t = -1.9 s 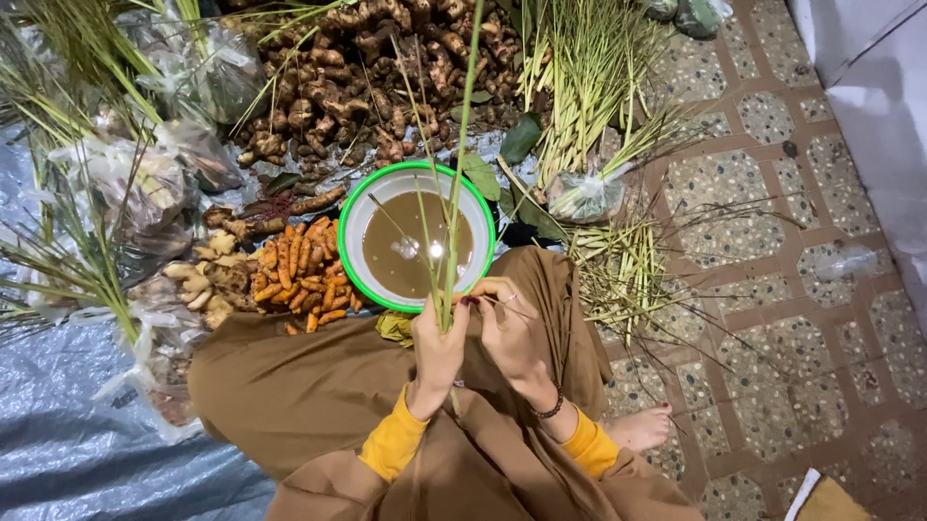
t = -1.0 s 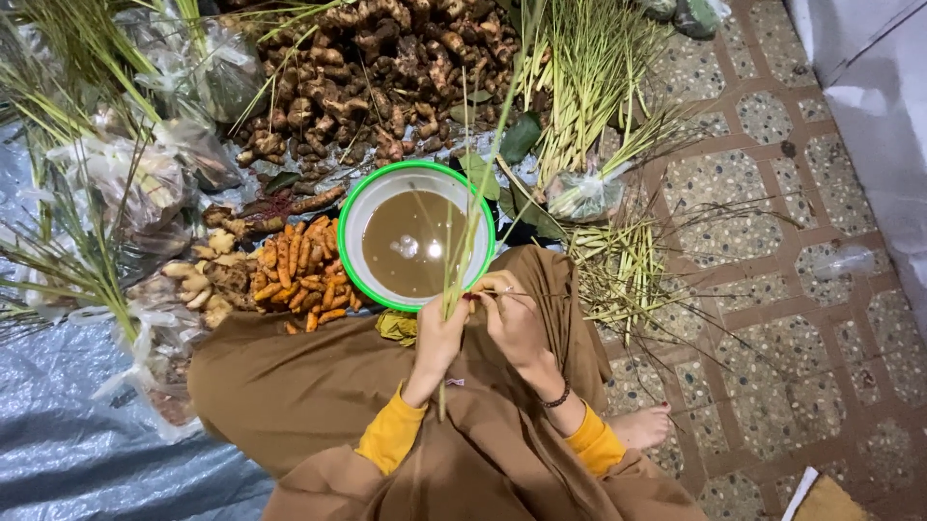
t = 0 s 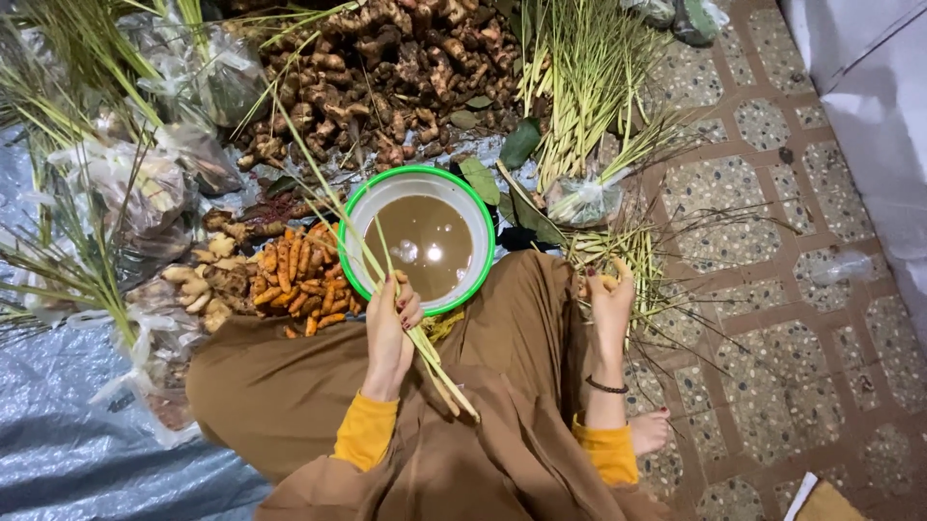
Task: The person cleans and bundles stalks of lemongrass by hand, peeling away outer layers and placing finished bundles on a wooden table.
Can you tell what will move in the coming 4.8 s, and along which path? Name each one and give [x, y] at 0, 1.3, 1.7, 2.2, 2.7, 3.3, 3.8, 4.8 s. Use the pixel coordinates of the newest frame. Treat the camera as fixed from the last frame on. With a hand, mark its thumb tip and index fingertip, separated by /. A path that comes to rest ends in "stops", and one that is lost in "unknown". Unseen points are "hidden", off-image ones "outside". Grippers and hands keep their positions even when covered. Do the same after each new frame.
bunch of lemongrass stalks: [380, 275] [358, 262] [356, 261] [360, 260] [367, 246] [419, 216] [414, 220] [420, 213]
single lemongrass stalk: hidden hidden hidden hidden hidden hidden [562, 79] [461, 198]
left hand: [390, 274]/[402, 280] [385, 264]/[396, 284] [393, 268]/[398, 260] [395, 275]/[407, 253] [395, 268]/[418, 264] [458, 277]/[468, 292] [448, 274]/[461, 285] [460, 262]/[469, 249]
right hand: [587, 276]/[614, 261] [477, 305]/[457, 291] [460, 316]/[456, 298] [458, 323]/[455, 302] [442, 332]/[445, 306] [539, 184]/[534, 176] [548, 141]/[549, 140] [498, 332]/[483, 302]

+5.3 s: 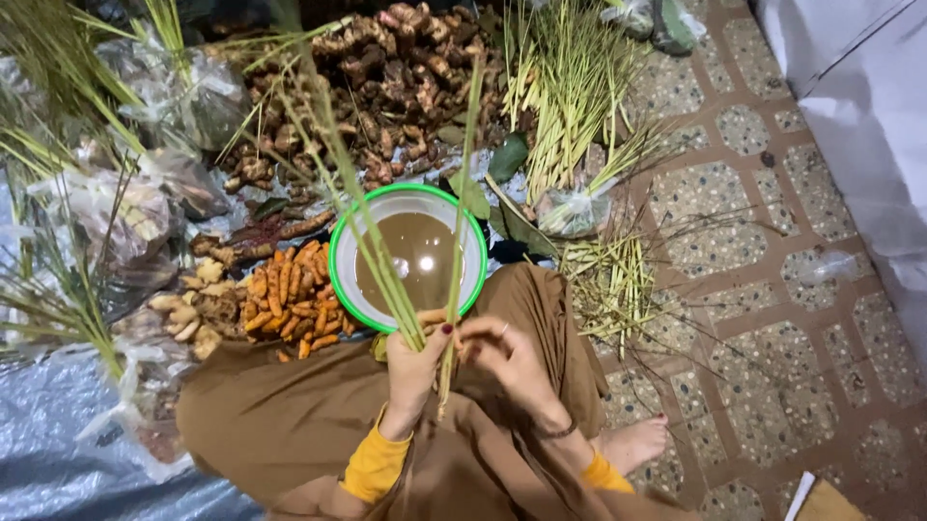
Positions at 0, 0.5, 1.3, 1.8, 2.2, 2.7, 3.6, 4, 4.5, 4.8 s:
bunch of lemongrass stalks: [380, 263] [420, 275] [447, 267] [447, 278] [425, 278] [428, 272] [396, 270] [382, 274] [372, 277] [359, 277]
single lemongrass stalk: [458, 253] [491, 261] [497, 265] [482, 264] [419, 253] [380, 240] [334, 260] [323, 279] [329, 284] [328, 257]
left hand: [448, 324]/[448, 313] [466, 332]/[467, 327] [470, 322]/[482, 321] [471, 326]/[481, 317] [466, 327]/[452, 310] [463, 325]/[446, 321] [441, 320]/[430, 330] [433, 317]/[428, 316] [424, 321]/[414, 317] [431, 315]/[420, 307]
right hand: [469, 347]/[458, 327] [482, 311]/[490, 303] [501, 304]/[505, 299] [514, 298]/[522, 296] [483, 336]/[483, 296] [473, 345]/[473, 337] [474, 339]/[476, 330] [476, 331]/[480, 326] [479, 336]/[481, 327] [473, 348]/[473, 336]

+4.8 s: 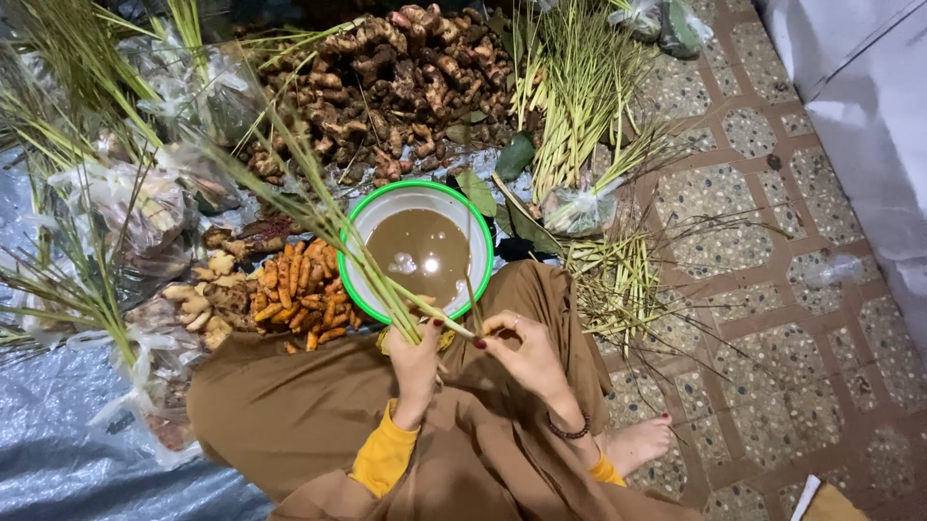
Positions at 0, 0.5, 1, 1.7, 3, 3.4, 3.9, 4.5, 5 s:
bunch of lemongrass stalks: [369, 269] [365, 268] [346, 282] [367, 291] [336, 289] [396, 283] [392, 277] [432, 295] [446, 301]
single lemongrass stalk: [340, 249] [337, 263] [304, 330] [333, 371] hidden hidden hidden hidden hidden
short pale lemongrass piece: [513, 198] [513, 198] [513, 198] [513, 198] [512, 205] [531, 216] [598, 240] hidden hidden
left hand: [439, 308]/[428, 300] [425, 307]/[440, 313] [448, 328]/[456, 332] [448, 337]/[458, 343] [398, 329]/[408, 335] [428, 329]/[440, 334] [429, 327]/[437, 331] [469, 343]/[466, 332] [476, 368]/[477, 370]
right hand: [480, 342]/[480, 330] [475, 329]/[480, 330] [501, 314]/[504, 317] [490, 301]/[491, 305] [550, 250]/[545, 250] [568, 259]/[555, 248] [680, 254]/[674, 243] [567, 185]/[560, 179] [523, 188]/[534, 182]

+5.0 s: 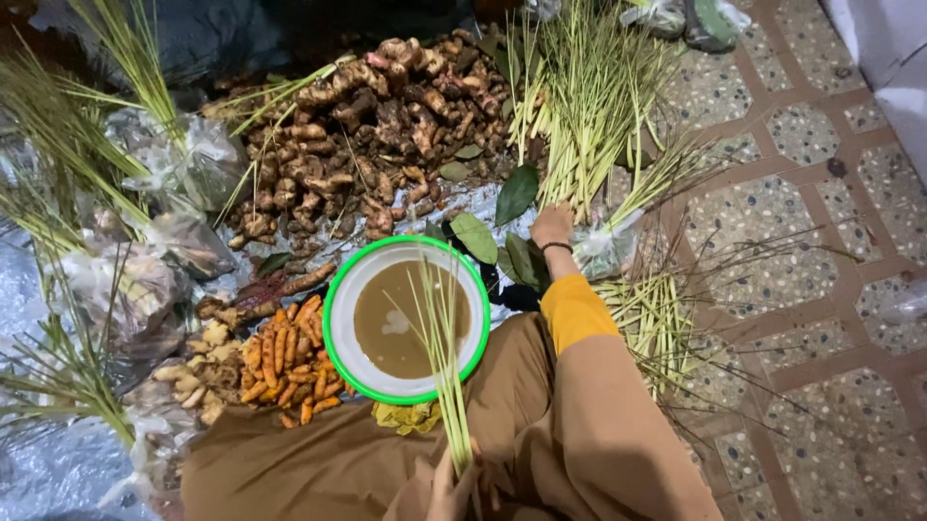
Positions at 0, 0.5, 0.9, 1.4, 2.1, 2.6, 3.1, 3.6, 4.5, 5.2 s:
bunch of lemongrass stalks: [446, 376] [475, 402] [468, 406] [422, 366] [283, 388] [326, 376] [382, 367] [392, 359] [351, 359] [329, 353]
single lemongrass stalk: hidden [565, 154] [589, 118] [561, 134] [414, 347] [397, 373] [443, 378] [461, 350] [399, 328] [353, 342]
left hand: [480, 455]/[481, 457] [501, 498]/[508, 491] [501, 490]/[509, 479] [471, 465]/[479, 453] [406, 422]/[416, 432] [428, 439]/[434, 429] [456, 445]/[450, 426] [454, 437]/[452, 417] [435, 426]/[427, 405] [419, 416]/[420, 400]
right hand: [537, 223]/[550, 215] [559, 216]/[551, 215] [590, 174]/[596, 155] [616, 173]/[591, 160] [479, 508]/[448, 470] outside/[440, 516] [449, 425]/[449, 411] [490, 395]/[492, 394] [450, 452]/[449, 437] [455, 441]/[453, 436]

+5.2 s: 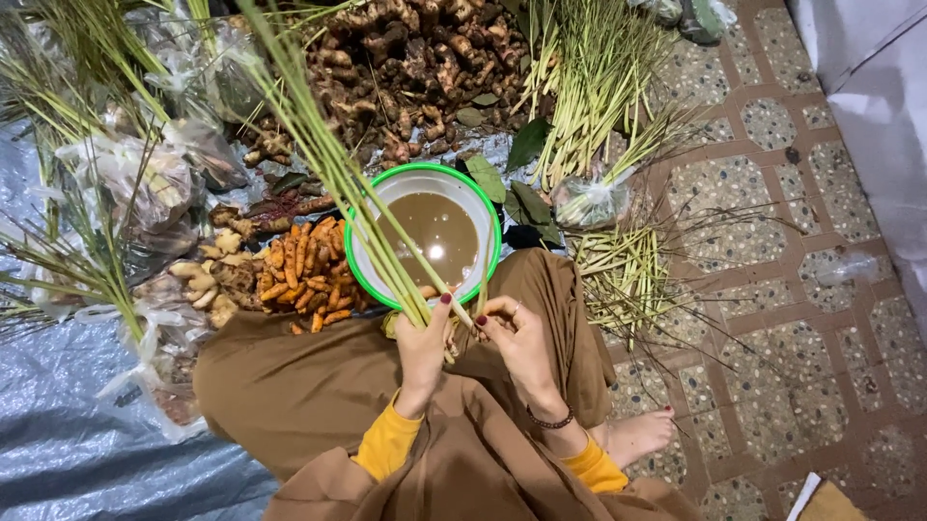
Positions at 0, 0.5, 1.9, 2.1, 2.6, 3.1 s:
bunch of lemongrass stalks: [366, 234] [337, 250] [331, 258] [330, 253] [318, 257] [398, 258]
single lemongrass stalk: [391, 224] [363, 240] [367, 264] [366, 259] [388, 209] [470, 236]
left hand: [446, 297]/[444, 287] [437, 298]/[436, 291] [447, 309]/[443, 305] [455, 311]/[451, 307] [419, 298]/[419, 295] [458, 319]/[476, 323]
right hand: [478, 317]/[477, 314] [486, 306]/[484, 305] [505, 300]/[506, 302] [505, 301]/[501, 307] [547, 289]/[550, 287] [603, 287]/[617, 275]

